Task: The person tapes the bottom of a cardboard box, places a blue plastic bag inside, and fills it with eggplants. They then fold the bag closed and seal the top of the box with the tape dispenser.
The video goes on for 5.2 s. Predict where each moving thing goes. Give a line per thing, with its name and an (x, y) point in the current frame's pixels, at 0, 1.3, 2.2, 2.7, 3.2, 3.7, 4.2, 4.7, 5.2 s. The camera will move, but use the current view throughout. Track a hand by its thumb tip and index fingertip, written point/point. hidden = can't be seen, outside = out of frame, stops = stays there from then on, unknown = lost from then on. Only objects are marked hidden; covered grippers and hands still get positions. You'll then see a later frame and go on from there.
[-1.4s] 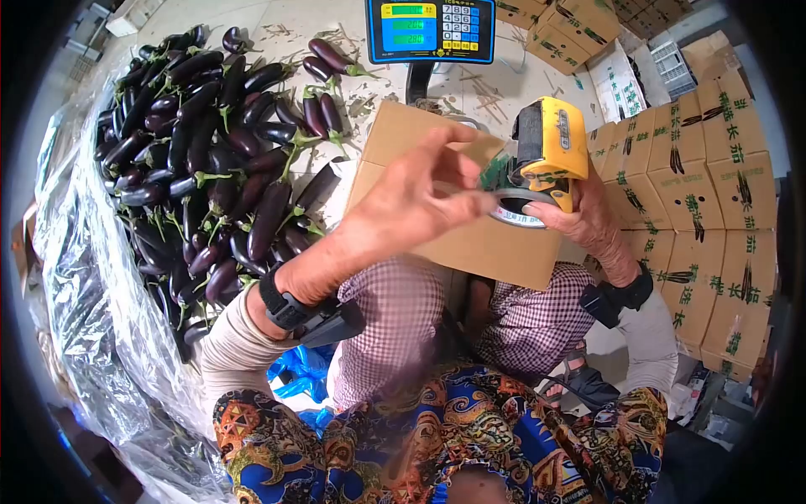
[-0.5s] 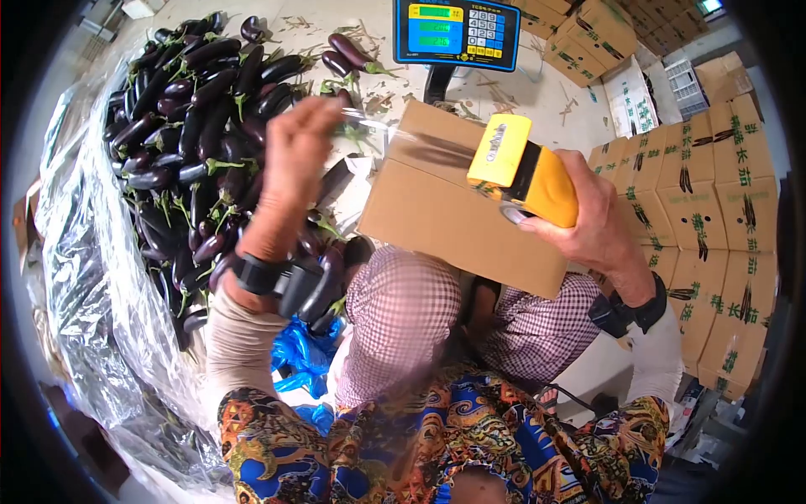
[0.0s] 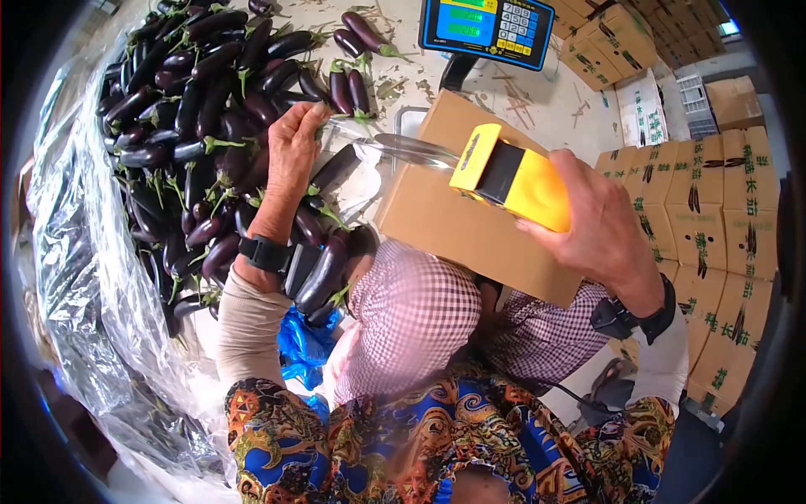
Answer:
yellow tape dispenser: (510, 179) (511, 184) (512, 187) (517, 190) (514, 192) (513, 190) (508, 187) (508, 179) (597, 245)
left hand: (320, 108)/(331, 120) (317, 124)/(324, 134) (313, 119)/(316, 124) (310, 114)/(314, 116) (396, 156)/(396, 154) (415, 102)/(423, 95) (404, 136)/(402, 134) (461, 93)/(455, 80) (444, 112)/(448, 102)
right hand: (530, 223)/(552, 163) (523, 218)/(541, 164) (527, 219)/(540, 164) (530, 226)/(544, 166) (530, 227)/(540, 166) (525, 222)/(531, 162) (520, 222)/(535, 165) (523, 217)/(545, 164) (605, 276)/(627, 231)

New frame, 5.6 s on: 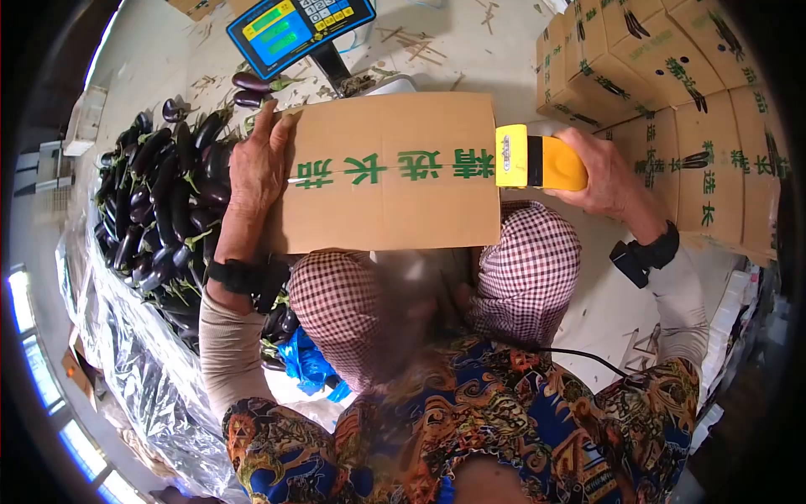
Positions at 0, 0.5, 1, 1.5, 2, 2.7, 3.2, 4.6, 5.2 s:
yellow tape dispenser: (539, 161) (518, 173) (507, 171) (513, 189) (537, 170) (537, 170) hidden hidden hidden
cardboard box with green print: (388, 173) (388, 169) (390, 169) (388, 166) (410, 144) (383, 162) (328, 170) (371, 197) (378, 199)
left hand: (277, 125)/(278, 110) (282, 120)/(271, 104) (283, 118)/(272, 101) (270, 121)/(263, 109) (278, 113)/(264, 98) (243, 142)/(280, 121) (187, 80)/(235, 69) (296, 175)/(273, 171) (329, 189)/(313, 178)
right hand: (553, 186)/(559, 143) (512, 198)/(518, 163) (523, 180)/(516, 149) (509, 193)/(521, 180) (494, 80)/(464, 77) (470, 127)/(452, 130) outside (462, 143)/(486, 131) (438, 156)/(451, 115)

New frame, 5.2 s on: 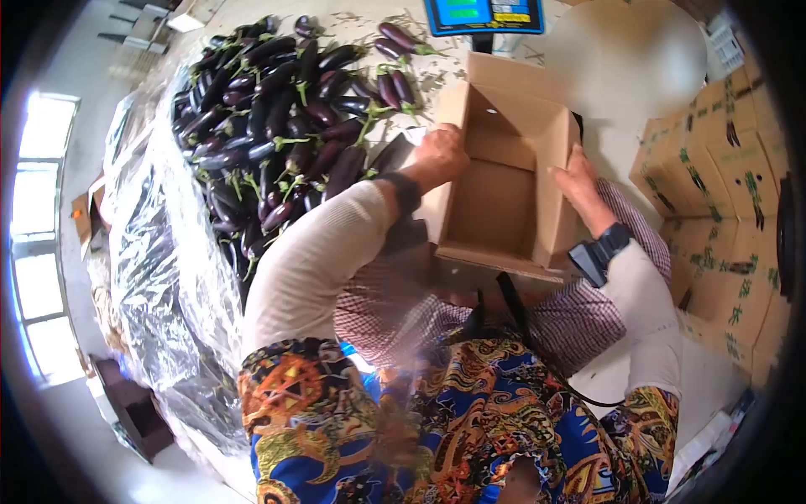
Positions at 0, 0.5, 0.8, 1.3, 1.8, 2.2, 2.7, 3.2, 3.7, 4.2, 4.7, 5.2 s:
cardboard box with green print: (500, 176) (514, 198) (517, 192) (524, 182) (500, 201) stops
blue plastic bag: hidden hidden (326, 323) (326, 323) (326, 323) (325, 322) (258, 306) (407, 213) (521, 133) (508, 145) (505, 154) (512, 217)
blue plastic bag: hidden hidden (341, 297) (338, 303) (306, 306) (306, 306) (306, 306) (306, 306) (350, 284) (289, 324) (361, 355) (357, 367)
left hand: (456, 150)/(443, 135) (408, 147)/(420, 137) (321, 309)/(295, 296) (317, 300)/(311, 302) (291, 296)/(282, 287) (341, 301)/(342, 306) (257, 246)/(270, 254) (353, 257)/(331, 225) (373, 327)/(374, 325) (266, 336)/(264, 334) (374, 407)/(383, 400) (409, 238)/(400, 151)
right hand: (553, 169)/(574, 142) (561, 189)/(555, 165) (559, 188)/(554, 182) (558, 185)/(570, 186) (516, 179)/(521, 170) (510, 190)/(508, 182) (360, 258)/(327, 203) (443, 88)/(421, 101) (571, 114)/(561, 108) (550, 146)/(539, 137) (554, 160)/(543, 147) (565, 258)/(540, 200)

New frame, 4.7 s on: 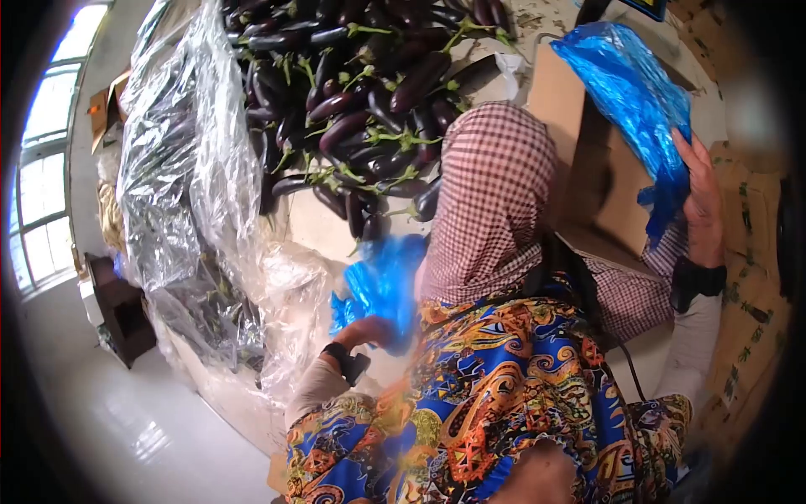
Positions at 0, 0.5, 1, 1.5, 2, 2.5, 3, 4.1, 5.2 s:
blue plastic bag: (636, 107) (692, 160) (693, 291) (700, 217) (732, 134) (718, 135) (598, 115) (709, 128) (698, 164)
left hand: (389, 341)/(398, 335) (595, 138)/(622, 43) (627, 155)/(650, 154) (696, 179)/(689, 172) (675, 23)/(673, 34) outside outside (673, 6)/outside (677, 76)/(677, 75)
right hand: (675, 134)/(662, 118) (716, 219)/(693, 159) (745, 308)/(748, 243) (693, 208)/(692, 168) (752, 218)/(747, 195) (753, 271)/(753, 253) (656, 345)/(656, 347) (723, 131)/(714, 115) (725, 158)/(725, 135)

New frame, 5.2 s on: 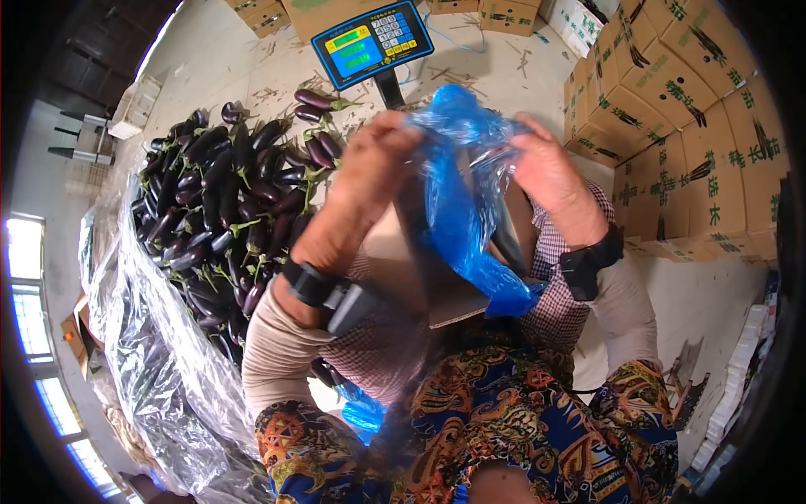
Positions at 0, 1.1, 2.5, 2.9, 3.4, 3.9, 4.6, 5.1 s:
blue plastic bag: (466, 189) (441, 186) (426, 175) (422, 174) (436, 204) (438, 197) (432, 194) (423, 200)
left hand: (413, 131)/(413, 128) (330, 132)/(328, 142) (298, 199)/(303, 194) (357, 244)/(364, 222) (381, 220)/(383, 216) (308, 214)/(305, 221) (269, 224)/(276, 222) (287, 247)/(295, 241)
right hand: (510, 137)/(498, 118) (502, 79)/(503, 87) (455, 214)/(454, 191) (449, 210)/(448, 207) (506, 248)/(505, 235) (573, 171)/(583, 169) (574, 159)/(565, 121) (411, 199)/(410, 182)

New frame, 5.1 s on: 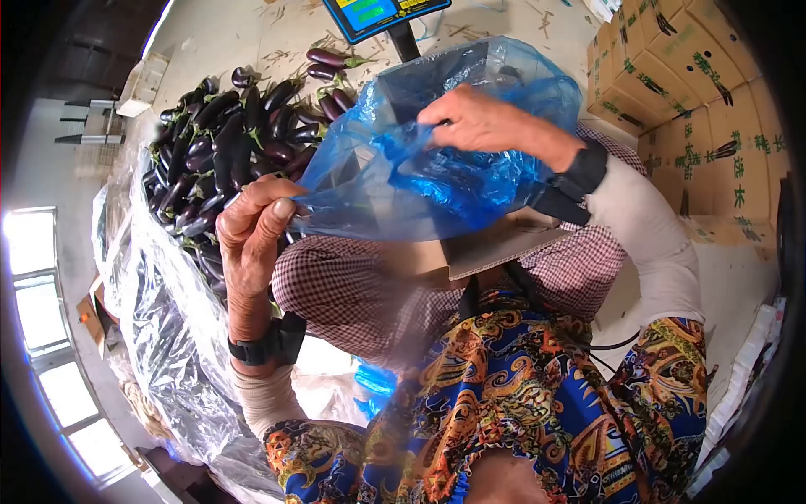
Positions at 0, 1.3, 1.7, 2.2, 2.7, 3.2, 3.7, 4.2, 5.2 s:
blue plastic bag: (441, 151) (450, 184) (454, 186) (477, 192) (472, 194) (463, 199) (445, 193) (441, 152) (453, 166)
left hand: (289, 198)/(299, 192) (292, 236)/(304, 230) (338, 240)/(333, 223) (313, 198)/(314, 172) (374, 224)/(390, 195) (350, 179)/(351, 181) (306, 149)/(311, 147) (310, 122)/(313, 124) (301, 127)/(295, 117)
right hand: (427, 149)/(427, 132) (569, 302)/(565, 296) (550, 261)/(540, 248) (575, 263)/(577, 262) (530, 166)/(525, 161) (588, 190)/(580, 181) (525, 154)/(528, 151) (486, 15)/(489, 24) (488, 140)/(485, 131)

